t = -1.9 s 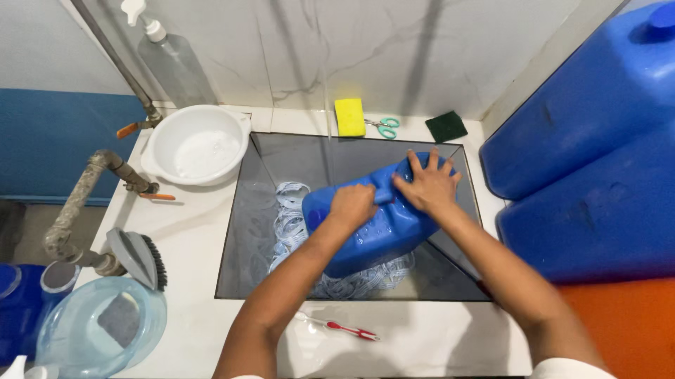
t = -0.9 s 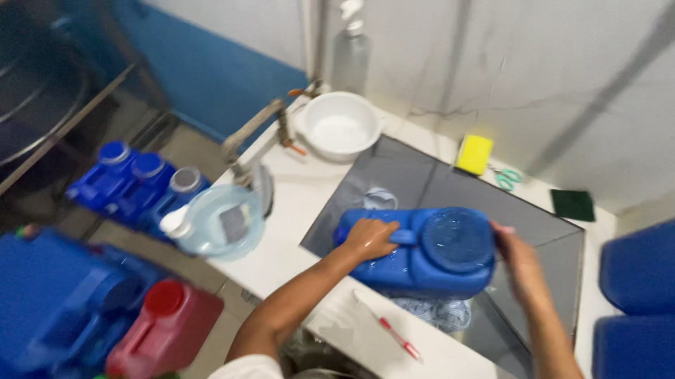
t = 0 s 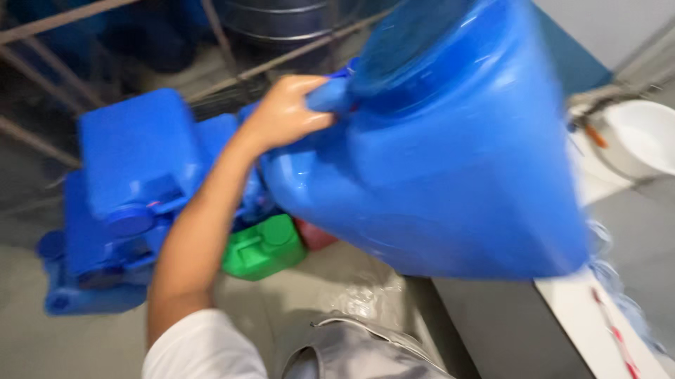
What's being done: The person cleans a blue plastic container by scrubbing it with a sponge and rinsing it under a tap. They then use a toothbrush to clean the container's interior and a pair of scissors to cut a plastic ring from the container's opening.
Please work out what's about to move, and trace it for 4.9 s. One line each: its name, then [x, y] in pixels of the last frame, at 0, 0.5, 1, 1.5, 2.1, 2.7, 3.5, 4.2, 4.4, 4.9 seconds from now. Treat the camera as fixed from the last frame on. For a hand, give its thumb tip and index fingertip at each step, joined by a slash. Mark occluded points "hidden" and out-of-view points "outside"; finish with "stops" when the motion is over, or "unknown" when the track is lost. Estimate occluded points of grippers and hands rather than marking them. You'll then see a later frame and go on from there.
blue jerrycan with blue lid: [432, 147] [265, 93] [265, 134] [221, 193] [221, 193] [221, 193] hidden hidden hidden hidden
blue jerrycan with black handwriting: [388, 136] [388, 136] [388, 136] [376, 132] [389, 143] [492, 20] outside outside outside [641, 296]
round translucent red lid: [410, 119] [410, 119] [410, 119] [399, 112] [422, 114] outside outside outside outside outside
white plastic seal ring: [410, 121] [410, 121] [410, 121] [399, 114] [423, 120] [640, 2] outside outside outside [665, 328]
left hand: [331, 120]/[342, 100] [240, 127]/[231, 114] [288, 169]/[290, 173] [254, 200]/[254, 202] [218, 199]/[217, 190] [328, 104]/[334, 98] outside [634, 294]/[651, 287] [593, 269]/[605, 262] [667, 309]/outside
right hand: [666, 211]/[638, 202] [394, 146]/[386, 152] [314, 116]/[323, 117] [380, 127]/[376, 135] [396, 135]/[397, 138] [554, 12]/[542, 23] outside outside outside outside

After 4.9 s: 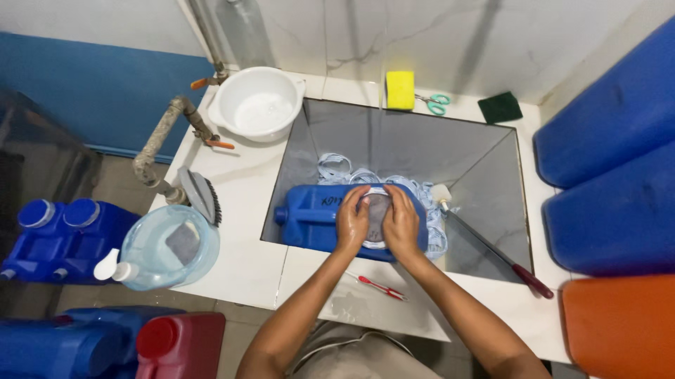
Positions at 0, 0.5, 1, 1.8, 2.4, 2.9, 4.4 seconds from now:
blue jerrycan with black handwriting: [343, 219] [342, 222] [348, 217] [347, 221] [351, 220] [351, 220] [362, 162]
round translucent red lid: [377, 217] [377, 217] [377, 217] [385, 223] [375, 219] [237, 179] [237, 175]
white plastic seal ring: [377, 218] [374, 221] [342, 138] hidden hidden hidden hidden
yellow sponge: [400, 89] [400, 89] [400, 89] [400, 89] [400, 89] [394, 88] [250, 121]
left hand: [370, 200]/[371, 189] [359, 197]/[362, 188] [314, 137]/[310, 138] [384, 221]/[381, 195] [367, 202]/[354, 190] [255, 191]/[254, 183] [366, 166]/[358, 159]
right hand: [395, 203]/[389, 188] [374, 198]/[370, 183] [394, 179]/[393, 169] [337, 122]/[321, 125] [381, 208]/[387, 181] [381, 104]/[401, 82] [251, 118]/[249, 107]

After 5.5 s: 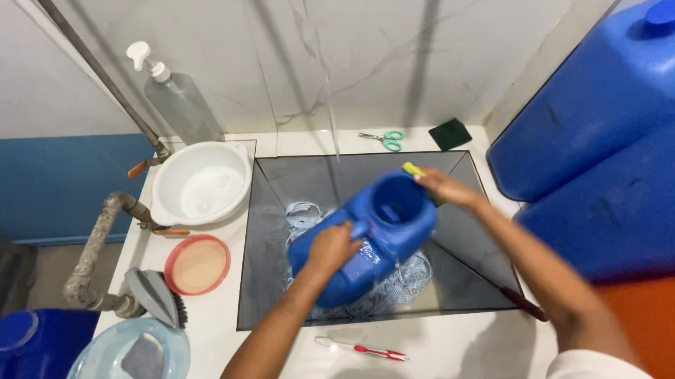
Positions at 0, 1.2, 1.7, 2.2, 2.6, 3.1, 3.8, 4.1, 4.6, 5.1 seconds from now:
blue jerrycan with black handwriting: [364, 242] [314, 224] [317, 225] [316, 229] [318, 237] [314, 232] [331, 240] [338, 238] [322, 241] [302, 252]
yellow sponge: [420, 177] [348, 206] [367, 218] [351, 200] [331, 216] [298, 242] [329, 187] [384, 196] [356, 227] [188, 176]
left hand: [361, 245]/[350, 232] [268, 217]/[270, 240] [266, 220]/[266, 241] [266, 223]/[267, 247] [267, 228]/[261, 246] [266, 228]/[265, 247] [282, 238]/[282, 250] [314, 247]/[304, 252] [282, 222]/[273, 220] [280, 222]/[264, 225]
right hand: [413, 178]/[409, 172] [344, 213]/[344, 210] [358, 225]/[367, 215] [342, 216]/[343, 199] [278, 252]/[283, 250] [301, 264]/[298, 257] [325, 212]/[332, 194] [383, 193]/[373, 196] [350, 232]/[352, 217] [202, 182]/[193, 176]

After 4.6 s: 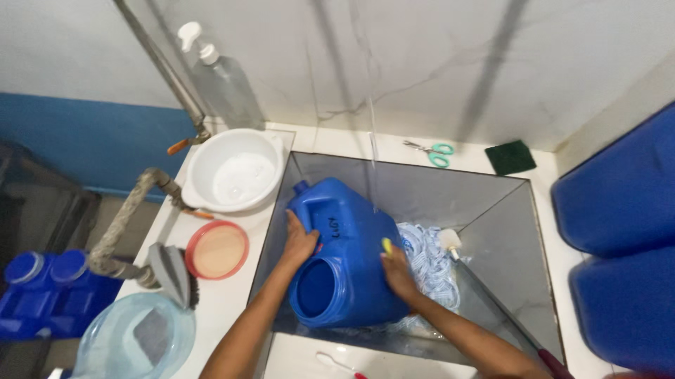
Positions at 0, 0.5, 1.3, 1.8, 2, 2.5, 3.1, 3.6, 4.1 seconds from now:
blue jerrycan with black handwriting: [348, 256] [334, 261] [333, 255] [330, 254] [333, 252] [341, 253] [338, 255] [346, 259] [386, 268]
yellow sponge: [388, 247] [237, 162] [295, 204] [363, 194] [351, 242] [321, 307] [356, 213] [370, 212] hidden
left hand: [313, 223]/[305, 218] [311, 221]/[296, 219] [308, 224]/[298, 215] [303, 221]/[297, 218] [304, 219]/[296, 215] [304, 222]/[295, 218] [303, 224]/[297, 221] [320, 239]/[318, 234] [386, 256]/[388, 243]
right hand: [381, 248]/[387, 232] [244, 167]/[237, 159] [306, 213]/[303, 208] [356, 207]/[362, 200] [345, 264]/[350, 243] [326, 307]/[318, 295] [360, 226]/[361, 216] [367, 224]/[376, 206] [445, 225]/[434, 231]

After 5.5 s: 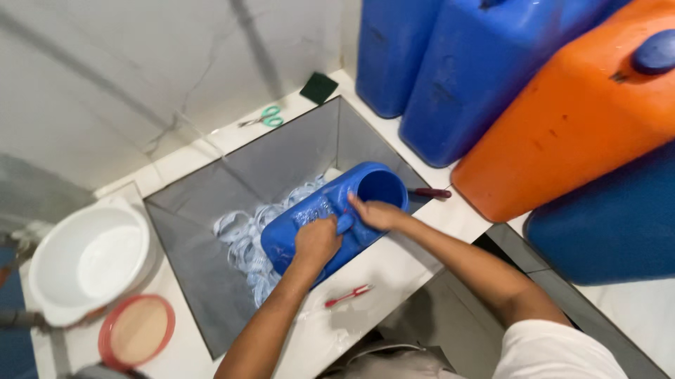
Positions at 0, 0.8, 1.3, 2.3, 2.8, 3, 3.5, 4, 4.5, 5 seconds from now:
blue jerrycan with black handwriting: [332, 221] [330, 226] [327, 231] [359, 242] [353, 240] [352, 237] [362, 230] [359, 235] [333, 235] [276, 236]
yellow sponge: hidden [367, 184] hidden hidden hidden hidden hidden hidden [358, 201] [275, 189]
left hand: [336, 227]/[331, 221] [329, 238]/[327, 233] [327, 242]/[327, 235] [369, 306]/[367, 311] [363, 311]/[363, 313] [368, 312]/[368, 312] [368, 310]/[366, 309] [365, 291]/[362, 276] [334, 256]/[326, 250] [259, 236]/[250, 228]
right hand: [348, 194]/[353, 188] [373, 160]/[354, 173] [375, 227]/[388, 222] [362, 222]/[353, 228] [361, 216]/[349, 222] [361, 213]/[348, 219] [369, 219]/[359, 224] [355, 211]/[342, 217] [370, 213]/[363, 208] [283, 193]/[284, 187]

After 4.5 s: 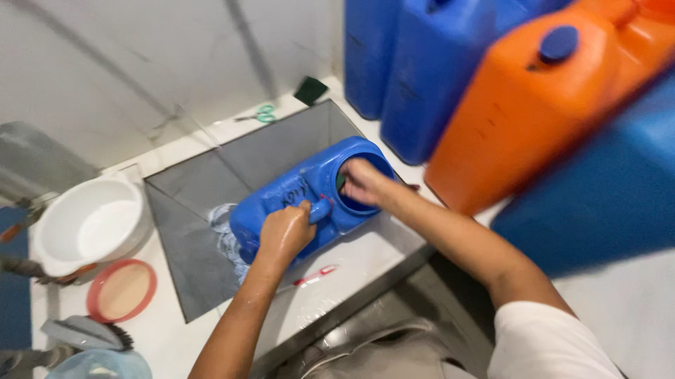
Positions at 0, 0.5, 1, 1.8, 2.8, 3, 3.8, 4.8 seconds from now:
blue jerrycan with black handwriting: [311, 202] [263, 207] [251, 203] [242, 199] [254, 182] [248, 187] [251, 196] [296, 169]
yellow sponge: [342, 182] [271, 170] [114, 237] stops
red and white toothbrush: [302, 280] [302, 280] [302, 280] [302, 280] [302, 280] [302, 280] [290, 278] [323, 159]
left hand: [311, 221]/[304, 216] [247, 205]/[240, 199] [239, 195]/[236, 201] [216, 196]/[206, 198] [251, 162]/[235, 149] [237, 169]/[221, 165] [228, 180]/[216, 187] [300, 158]/[293, 152]
right hand: [349, 189]/[344, 186] [272, 169]/[274, 165] [157, 174]/[153, 170] [202, 131]/[201, 139] [197, 130]/[198, 137] [195, 134]/[196, 140] [299, 261]/[286, 260] [335, 171]/[325, 149]

